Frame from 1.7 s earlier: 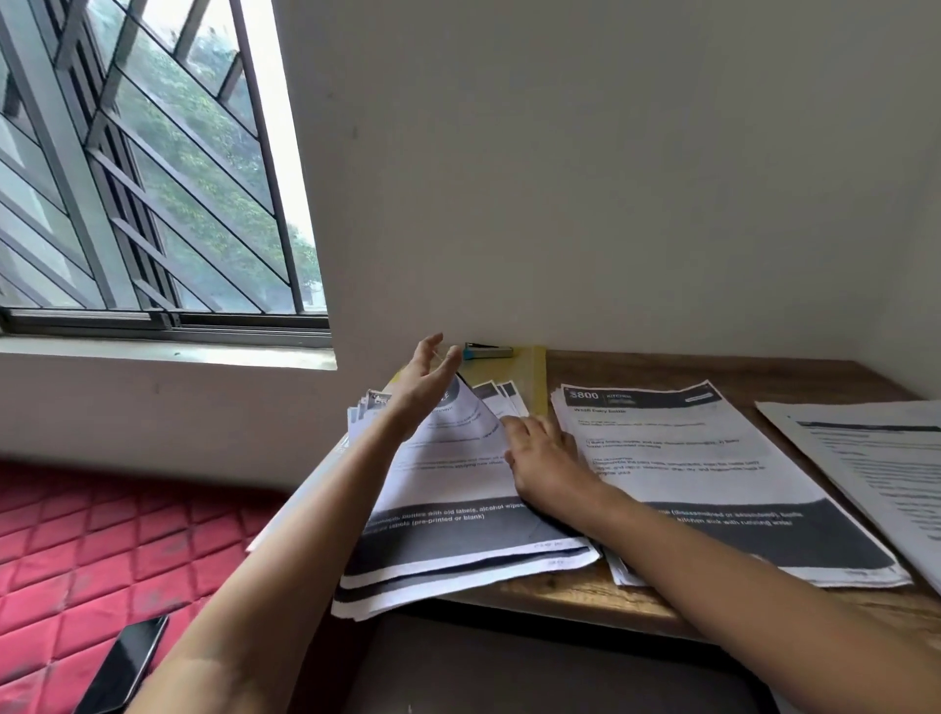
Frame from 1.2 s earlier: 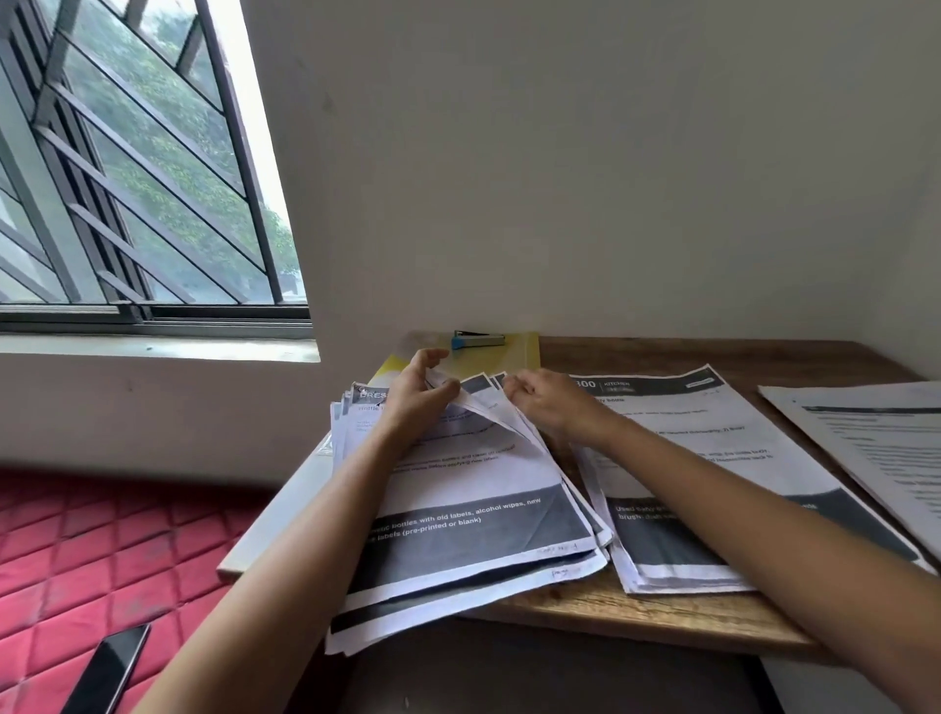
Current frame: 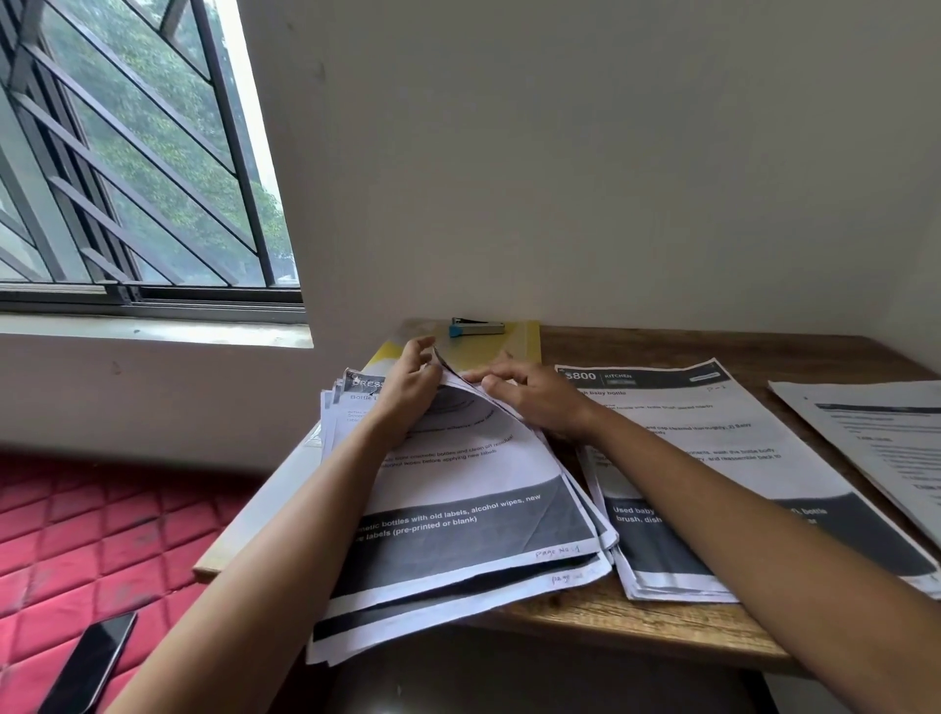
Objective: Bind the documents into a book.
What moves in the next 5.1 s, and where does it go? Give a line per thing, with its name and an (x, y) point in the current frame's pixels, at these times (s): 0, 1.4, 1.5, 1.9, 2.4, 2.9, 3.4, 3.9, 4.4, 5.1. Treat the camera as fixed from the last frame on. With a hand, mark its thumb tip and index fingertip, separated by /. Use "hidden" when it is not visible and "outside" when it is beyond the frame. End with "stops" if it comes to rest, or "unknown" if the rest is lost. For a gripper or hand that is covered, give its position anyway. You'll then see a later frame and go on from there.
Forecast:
left hand: (433, 365)/(432, 340) (434, 363)/(430, 348) (433, 363)/(430, 348) (435, 362)/(431, 348) (425, 377)/(421, 345) (419, 381)/(420, 347) (432, 365)/(431, 350) (437, 369)/(427, 359) (425, 375)/(425, 363) (420, 378)/(424, 359)
right hand: (482, 383)/(462, 375) (477, 395)/(482, 383) (476, 394)/(480, 385) (477, 390)/(480, 383) (503, 393)/(501, 389) (501, 395)/(501, 388) (489, 394)/(486, 391) (495, 391)/(481, 391) (511, 389)/(504, 371) (492, 375)/(489, 378)

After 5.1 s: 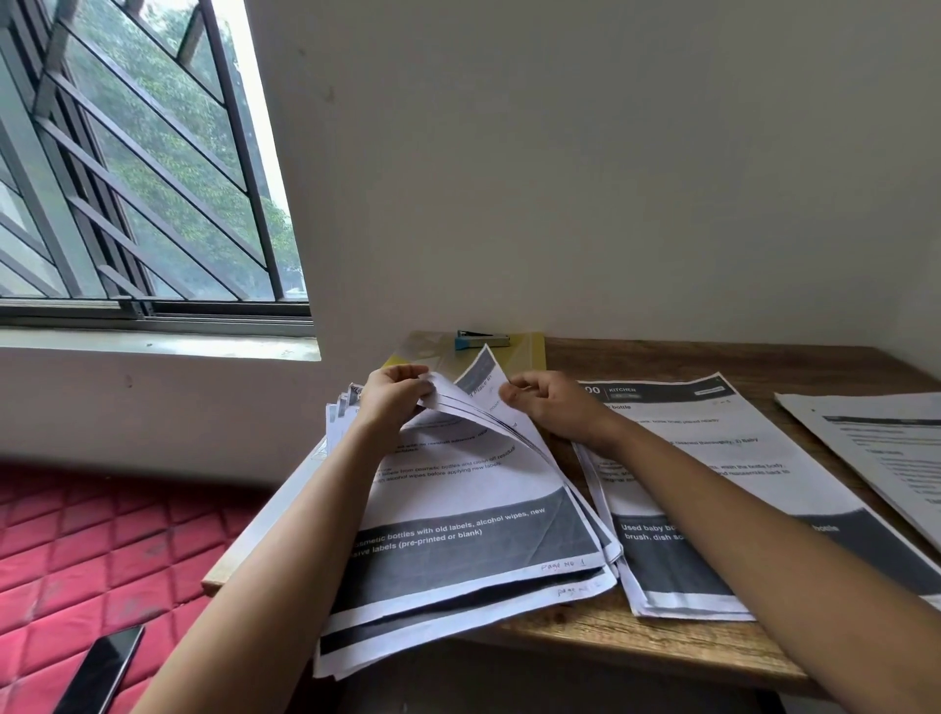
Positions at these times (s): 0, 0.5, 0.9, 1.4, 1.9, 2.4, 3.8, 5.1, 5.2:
stack of printed Dressing Table documents: (454, 501) (444, 481) (418, 471) (443, 478) (439, 484) (446, 494) (419, 495) (435, 506) (435, 507)
single printed sheet about storing jewelry: (493, 393) (494, 387) (497, 392) (633, 230) (614, 363) (604, 417) (643, 398) stops
left hand: (426, 391)/(430, 372) (400, 364)/(405, 340) (373, 342)/(381, 315) (435, 351)/(430, 334) (439, 406)/(424, 378) (465, 388)/(455, 378) (409, 390)/(409, 386) (486, 391)/(481, 390) (482, 388)/(481, 385)
right hand: (497, 388)/(495, 390) (505, 382)/(505, 382) (517, 389)/(516, 377) (738, 208)/(728, 215) (660, 348)/(656, 337) (651, 388)/(649, 378) (693, 383)/(698, 372) (706, 380)/(704, 373) (705, 379)/(702, 369)

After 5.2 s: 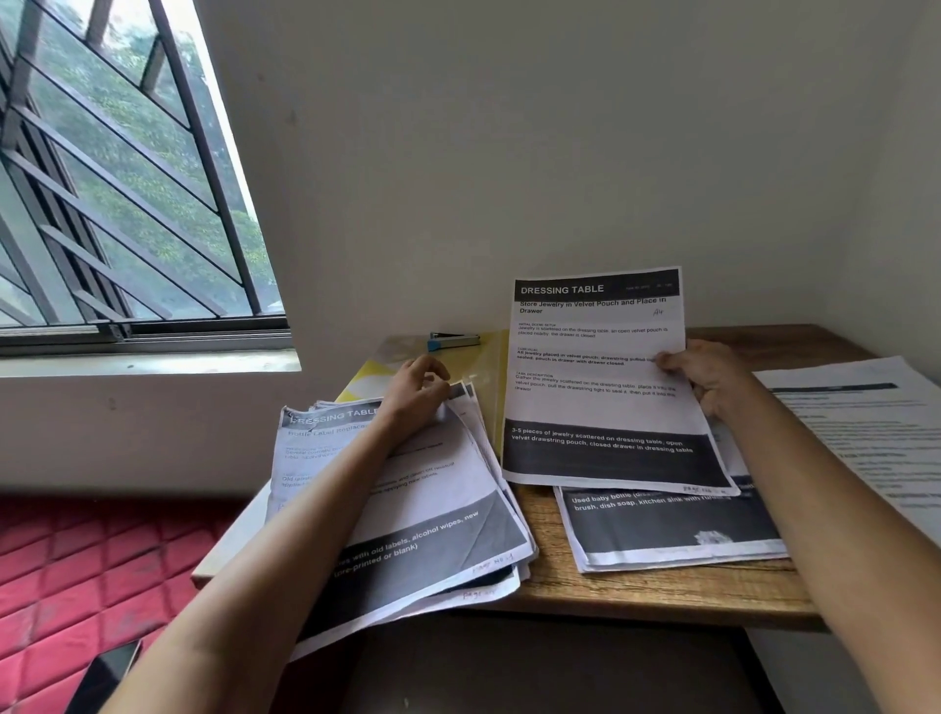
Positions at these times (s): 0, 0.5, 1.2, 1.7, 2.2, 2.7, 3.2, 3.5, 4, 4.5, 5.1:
stack of printed Dressing Table documents: (412, 498) (411, 496) (365, 507) (391, 492) (397, 496) (397, 498) (396, 499) (407, 499) (409, 321) (415, 321) (433, 472)
single printed sheet about storing jewelry: (606, 383) (594, 382) (561, 366) (506, 463) (525, 463) hidden hidden hidden hidden hidden hidden
left hand: (449, 385)/(449, 382) (421, 342)/(424, 391) (341, 326)/(363, 360) (365, 325)/(392, 365) (389, 330)/(373, 351) (329, 409)/(301, 446) (349, 437)/(329, 438) (331, 489)/(341, 468) (311, 266)/(291, 254) (298, 279)/(296, 269) (333, 395)/(338, 423)
right hand: (652, 362)/(651, 353) (642, 361)/(642, 349) (586, 311)/(583, 300) (495, 404)/(497, 406) (488, 386)/(503, 408) (462, 441)/(483, 422) (470, 464)/(475, 449) (483, 474)/(485, 458) (492, 279)/(503, 259) (510, 270)/(500, 261) (505, 419)/(492, 419)

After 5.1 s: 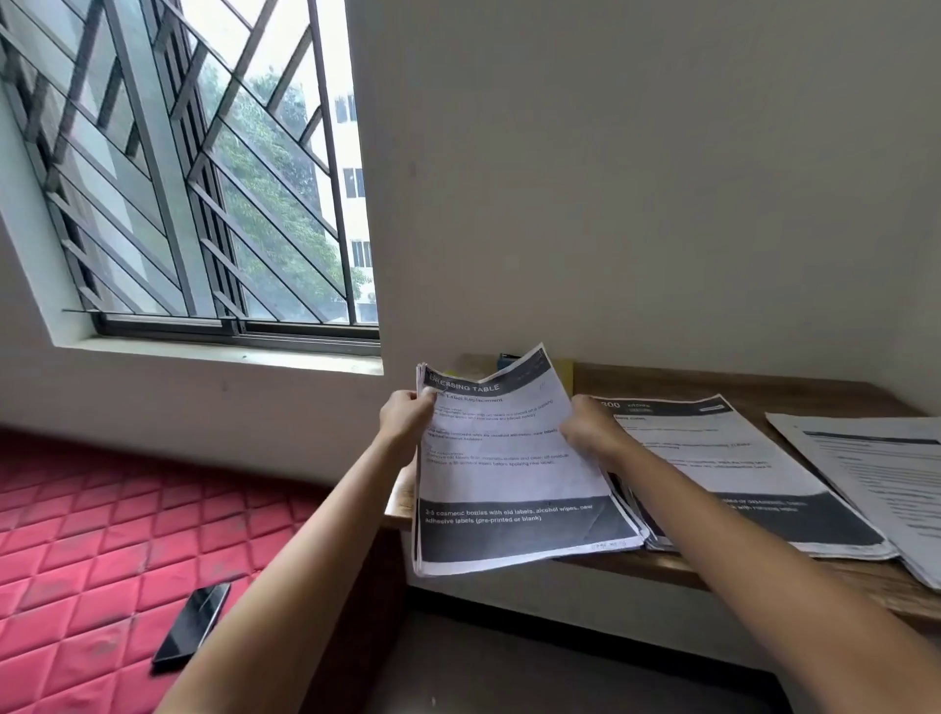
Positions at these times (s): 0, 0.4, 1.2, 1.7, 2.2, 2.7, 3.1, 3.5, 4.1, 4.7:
stack of printed Dressing Table documents: (504, 461) (518, 471) (499, 482) stops
left hand: (432, 389)/(434, 411) (437, 404)/(437, 385) (440, 395)/(438, 386) (452, 393)/(446, 383) (453, 390)/(452, 386) (436, 373)/(451, 384) (441, 373)/(453, 383) (446, 373)/(457, 382) stops
right hand: (569, 425)/(556, 425) (559, 394)/(567, 368) (456, 395)/(450, 371) (462, 393)/(446, 368) (458, 384)/(446, 368) (461, 379)/(455, 367) (463, 377)/(454, 364) (461, 370)/(448, 360) (458, 364)/(455, 361) (461, 371)/(461, 366)

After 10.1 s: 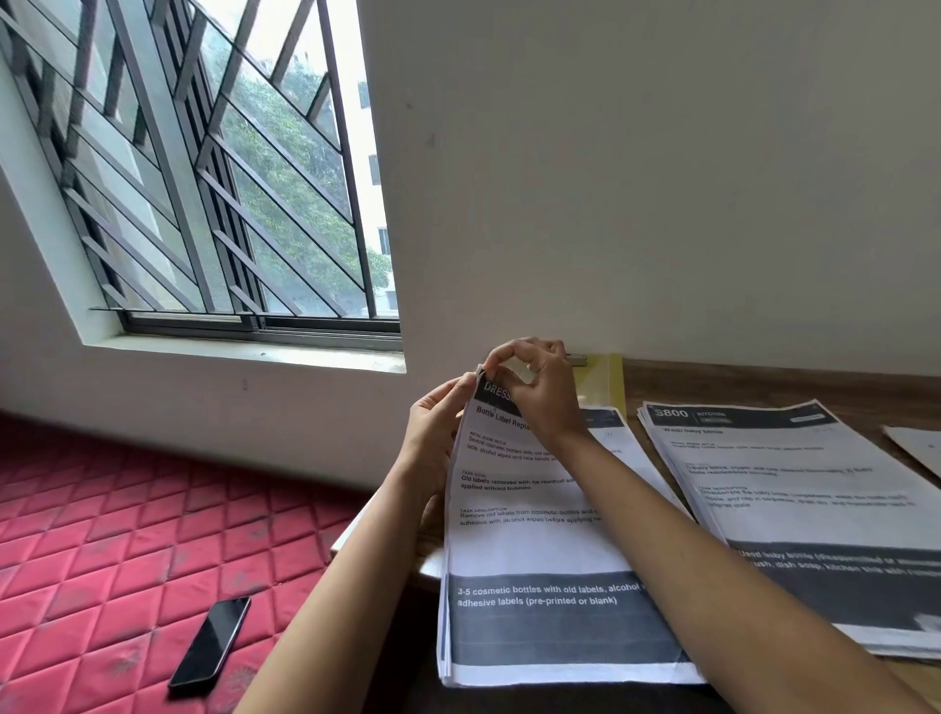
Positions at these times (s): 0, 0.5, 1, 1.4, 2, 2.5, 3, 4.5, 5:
stack of printed Dressing Table documents: (545, 515) (546, 514) (546, 515) (545, 515) (542, 516) (538, 513) (551, 502) (529, 354) (524, 353)
left hand: (477, 378)/(492, 379) (478, 382)/(492, 386) (479, 380)/(492, 384) (481, 380)/(491, 381) (484, 393)/(488, 388) (468, 396)/(475, 391) (447, 395)/(453, 389) (481, 357)/(488, 346) (487, 395)/(491, 385)
right hand: (485, 366)/(483, 364) (482, 368)/(481, 356) (488, 371)/(487, 367) (486, 367)/(483, 367) (484, 374)/(479, 375) (502, 358)/(484, 359) (562, 379)/(555, 379) (628, 332)/(606, 333) (624, 380)/(600, 379)

